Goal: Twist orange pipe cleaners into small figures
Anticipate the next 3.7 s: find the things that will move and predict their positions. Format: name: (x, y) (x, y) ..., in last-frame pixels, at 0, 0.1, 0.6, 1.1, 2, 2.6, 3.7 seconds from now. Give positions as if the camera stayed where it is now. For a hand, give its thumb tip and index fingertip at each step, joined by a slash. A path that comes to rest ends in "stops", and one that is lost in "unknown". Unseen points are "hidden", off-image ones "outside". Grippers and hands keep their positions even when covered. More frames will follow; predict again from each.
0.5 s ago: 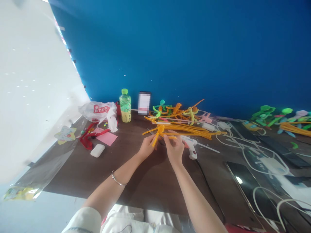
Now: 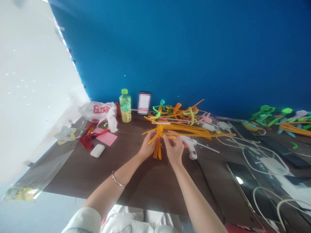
left hand: (160, 136)/(158, 133) (160, 136)/(158, 133) (159, 134)/(158, 142) (158, 133)/(159, 140) (156, 132)/(156, 140) (158, 133)/(158, 139) (155, 132)/(156, 136)

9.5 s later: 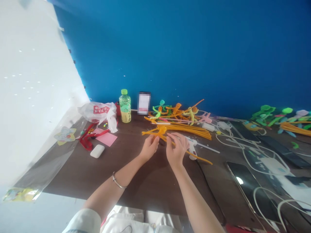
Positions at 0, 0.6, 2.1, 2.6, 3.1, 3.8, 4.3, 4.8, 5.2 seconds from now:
orange pipe cleaner figure: (161, 134) (155, 132) (151, 131) (151, 131) (150, 131) (150, 129) (154, 131) (157, 133) (159, 133)
left hand: (159, 136)/(157, 141) (154, 132)/(153, 138) (146, 128)/(151, 138) (148, 129)/(149, 138) (149, 129)/(149, 139) (152, 131)/(152, 133) (153, 132)/(154, 135) (156, 135)/(156, 138) (158, 135)/(158, 139)
right hand: (169, 137)/(167, 135) (164, 138)/(164, 135) (162, 139)/(161, 139) (162, 139)/(161, 139) (162, 140)/(161, 139) (172, 134)/(162, 138) (171, 134)/(172, 133) (172, 134)/(173, 135) (167, 136)/(167, 133)

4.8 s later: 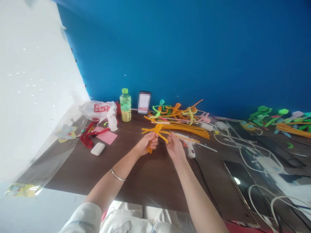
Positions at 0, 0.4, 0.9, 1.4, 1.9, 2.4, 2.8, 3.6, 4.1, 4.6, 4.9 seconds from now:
left hand: (156, 133)/(156, 136) (158, 134)/(158, 138) (159, 134)/(156, 138) (159, 136)/(157, 139) (160, 136)/(157, 140) (158, 132)/(156, 140) (155, 130)/(158, 141) (153, 129)/(156, 142) stops
right hand: (172, 132)/(172, 134) (167, 135)/(166, 132) (163, 136)/(164, 134) (164, 135)/(163, 135) (165, 134)/(163, 135) (163, 134)/(161, 136) stops

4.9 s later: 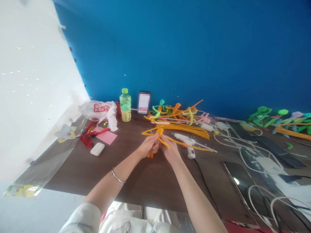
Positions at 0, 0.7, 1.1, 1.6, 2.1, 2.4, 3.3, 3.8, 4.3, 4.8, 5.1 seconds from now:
orange pipe cleaner figure: (159, 135) (161, 134) (152, 128) (144, 127) (154, 130) (149, 129) (153, 131) stops
left hand: (158, 133)/(155, 143) (158, 134)/(159, 141) (152, 130)/(152, 134) (148, 128)/(148, 128) (154, 133)/(156, 132) (151, 130)/(151, 130) (153, 130)/(152, 137) (152, 129)/(150, 137) stops
right hand: (163, 135)/(160, 137) (166, 135)/(163, 136) (169, 132)/(163, 132) (163, 135)/(161, 134) (176, 132)/(176, 128) (164, 135)/(165, 130) (162, 135)/(162, 134) (162, 135)/(162, 135) stops

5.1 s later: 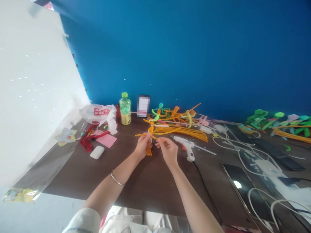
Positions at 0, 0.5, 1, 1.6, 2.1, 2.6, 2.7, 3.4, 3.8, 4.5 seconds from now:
orange pipe cleaner figure: (151, 134) (151, 134) (151, 134) (151, 134) (152, 135) (152, 135) (151, 135) (152, 135) (152, 136) (152, 141)
left hand: (150, 132)/(148, 140) (151, 132)/(148, 138) (151, 133)/(150, 137) (151, 132)/(150, 136) (151, 133)/(151, 136) (152, 134)/(151, 137) (152, 133)/(152, 137) (149, 131)/(152, 137) (147, 129)/(153, 134) (153, 142)/(153, 137)

